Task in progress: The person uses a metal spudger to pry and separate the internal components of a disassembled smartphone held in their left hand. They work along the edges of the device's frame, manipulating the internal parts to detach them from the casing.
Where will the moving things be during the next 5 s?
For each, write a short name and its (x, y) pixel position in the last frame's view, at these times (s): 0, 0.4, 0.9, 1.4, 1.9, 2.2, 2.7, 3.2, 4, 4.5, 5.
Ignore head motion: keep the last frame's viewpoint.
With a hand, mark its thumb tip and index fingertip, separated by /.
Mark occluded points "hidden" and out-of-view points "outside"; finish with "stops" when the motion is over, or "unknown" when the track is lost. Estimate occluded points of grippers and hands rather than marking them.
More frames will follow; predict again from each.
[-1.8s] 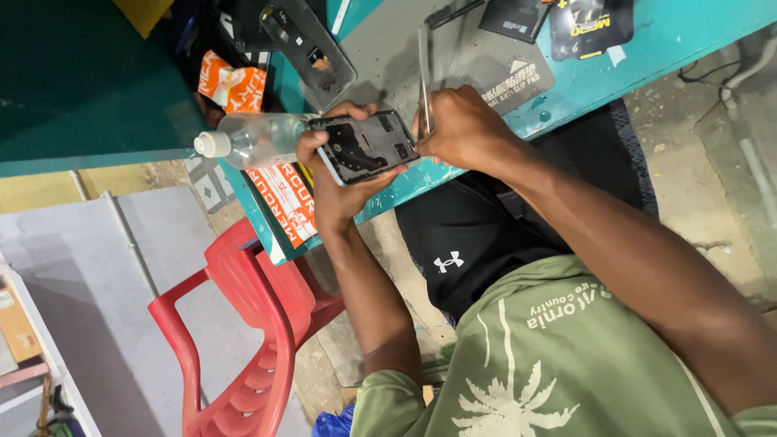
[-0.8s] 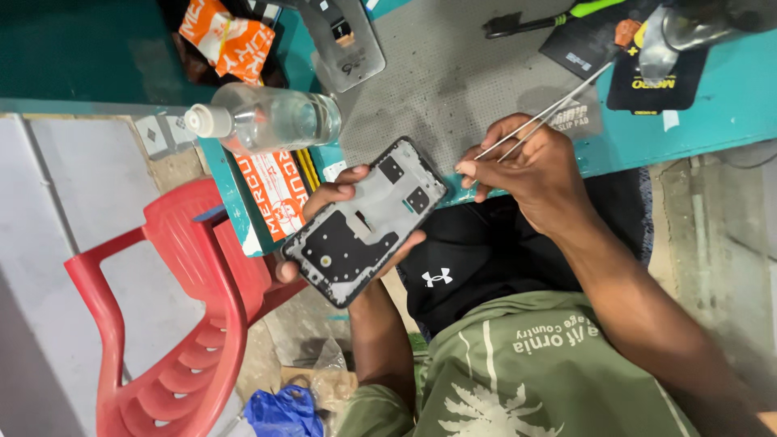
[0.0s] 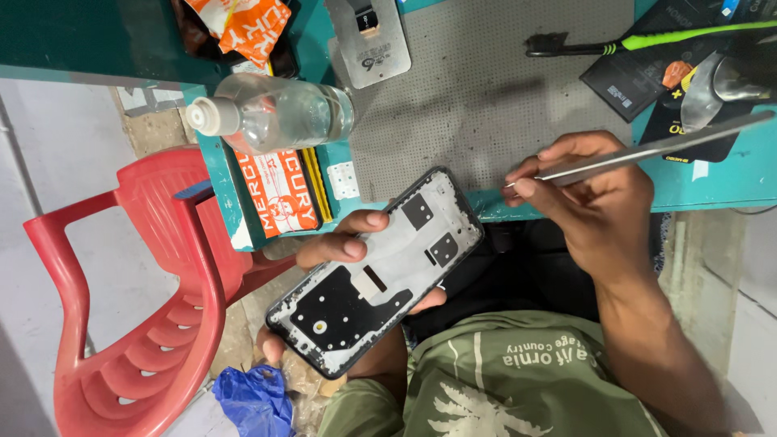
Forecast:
left hand: (430, 313)/(356, 250) (350, 230)/(393, 180) (354, 200)/(407, 162) (432, 220)/(421, 165) (467, 213)/(424, 184) (444, 226)/(434, 164) (458, 225)/(435, 170) (473, 211)/(424, 167) (452, 199)/(433, 136) (470, 186)/(414, 128) (472, 187)/(426, 125)
right hand: (526, 183)/(546, 156) (521, 182)/(529, 164) (506, 158)/(503, 142) (484, 158)/(485, 140) (478, 157)/(482, 142) (479, 155)/(485, 138) (480, 151)/(483, 136) (487, 160)/(484, 148) (498, 172)/(491, 166) (500, 156)/(490, 151) (510, 145)/(500, 140)

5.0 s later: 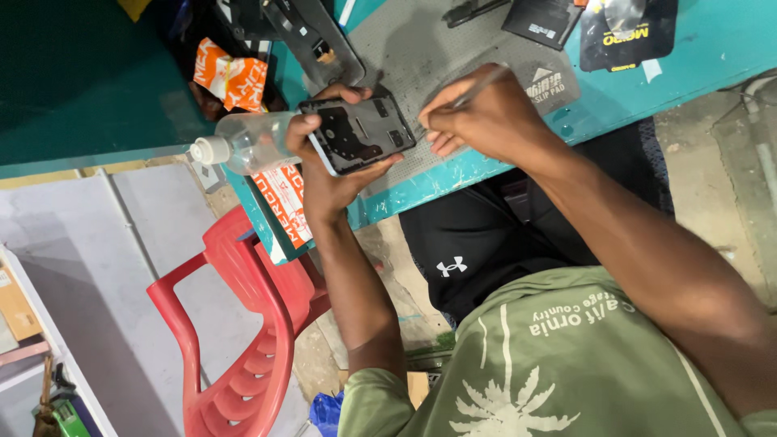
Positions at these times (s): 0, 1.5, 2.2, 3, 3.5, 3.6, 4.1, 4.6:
left hand: (406, 162)/(321, 118) (397, 160)/(300, 127) (391, 162)/(293, 132) (389, 164)/(292, 133) (392, 179)/(300, 152) (397, 185)/(309, 153) stops
right hand: (430, 116)/(425, 116) (460, 79)/(454, 66) (440, 99)/(457, 37) (450, 113)/(451, 65) (455, 69)/(455, 58) (453, 68)/(452, 52) (491, 93)/(492, 83) (490, 153)/(507, 97)

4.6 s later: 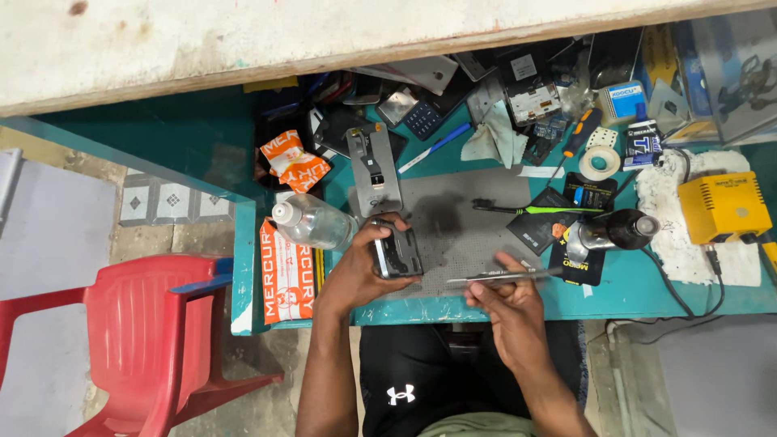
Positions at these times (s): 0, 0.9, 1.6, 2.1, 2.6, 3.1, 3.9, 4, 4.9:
right hand: (482, 287)/(497, 258) (451, 241)/(453, 227) (451, 244)/(449, 230) (455, 243)/(451, 228) (454, 241)/(449, 231) (448, 244)/(447, 226) (436, 231)/(438, 219) (436, 232)/(438, 221) (437, 236)/(437, 227)

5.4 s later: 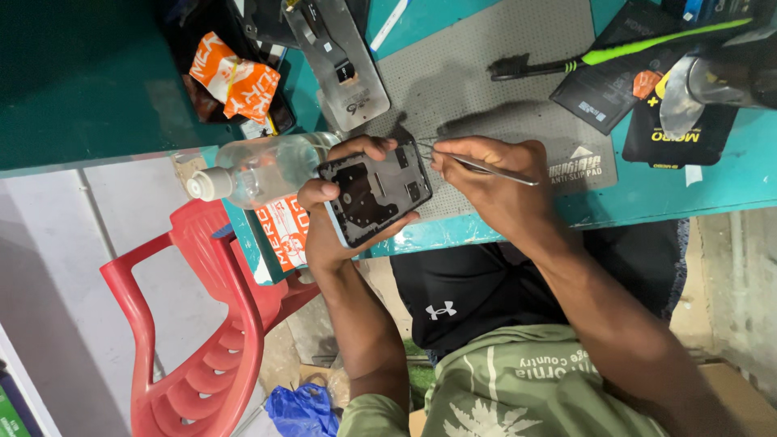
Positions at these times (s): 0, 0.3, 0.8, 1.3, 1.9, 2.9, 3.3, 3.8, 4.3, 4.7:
left hand: (420, 218)/(343, 187) (423, 217)/(346, 188) (424, 218)/(347, 185) (425, 220)/(349, 190) (429, 236)/(408, 245) (442, 300)/(395, 188) (443, 291)/(392, 199) (449, 299)/(403, 213) (452, 296)/(409, 208) (454, 296)/(414, 205)
right hand: (439, 162)/(437, 146) (448, 182)/(444, 169) (457, 198)/(452, 188) (460, 195)/(454, 189) (464, 295)/(453, 269) (456, 287)/(453, 277) (469, 280)/(467, 258) (438, 170)/(439, 145) (434, 177)/(432, 155) (434, 179)/(432, 156)

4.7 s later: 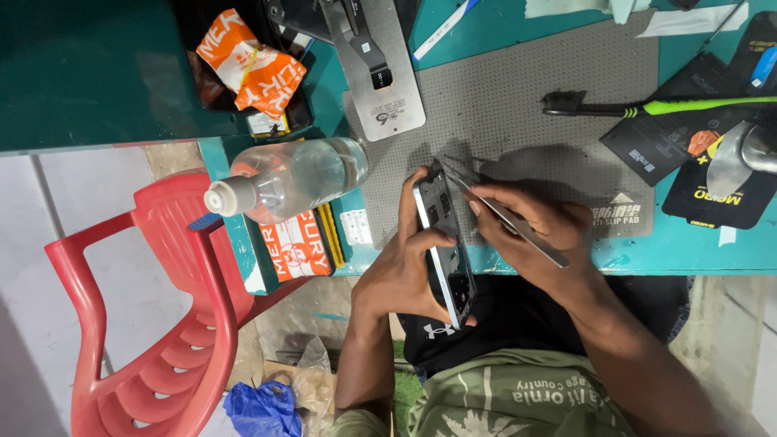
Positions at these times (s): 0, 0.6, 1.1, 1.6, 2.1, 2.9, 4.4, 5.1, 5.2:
right hand: (472, 211)/(475, 188) (472, 215)/(477, 191) (473, 217)/(477, 192) (472, 216)/(475, 191) (470, 224)/(475, 194) (473, 215)/(478, 191) (483, 201)/(488, 186) (478, 228)/(485, 207) (477, 231)/(485, 209)

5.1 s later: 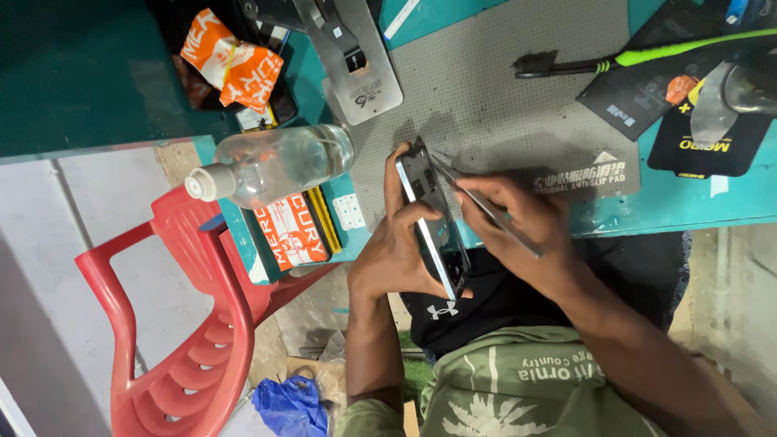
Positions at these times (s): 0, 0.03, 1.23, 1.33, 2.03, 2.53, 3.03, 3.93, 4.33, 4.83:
left hand: (468, 298)/(429, 205) (468, 297)/(429, 204) (467, 297)/(427, 208) (466, 298)/(428, 209) (466, 303)/(428, 209) (467, 302)/(429, 208) (467, 299)/(428, 208) (464, 299)/(428, 208) (460, 299)/(417, 208) (454, 298)/(412, 210)
right hand: (461, 202)/(466, 180) (461, 205)/(466, 182) (460, 215)/(464, 197) (458, 213)/(464, 196) (457, 210)/(467, 196) (458, 216)/(466, 201) (456, 212)/(464, 196) (453, 207)/(460, 184) (460, 195)/(465, 178) (469, 150)/(466, 140)

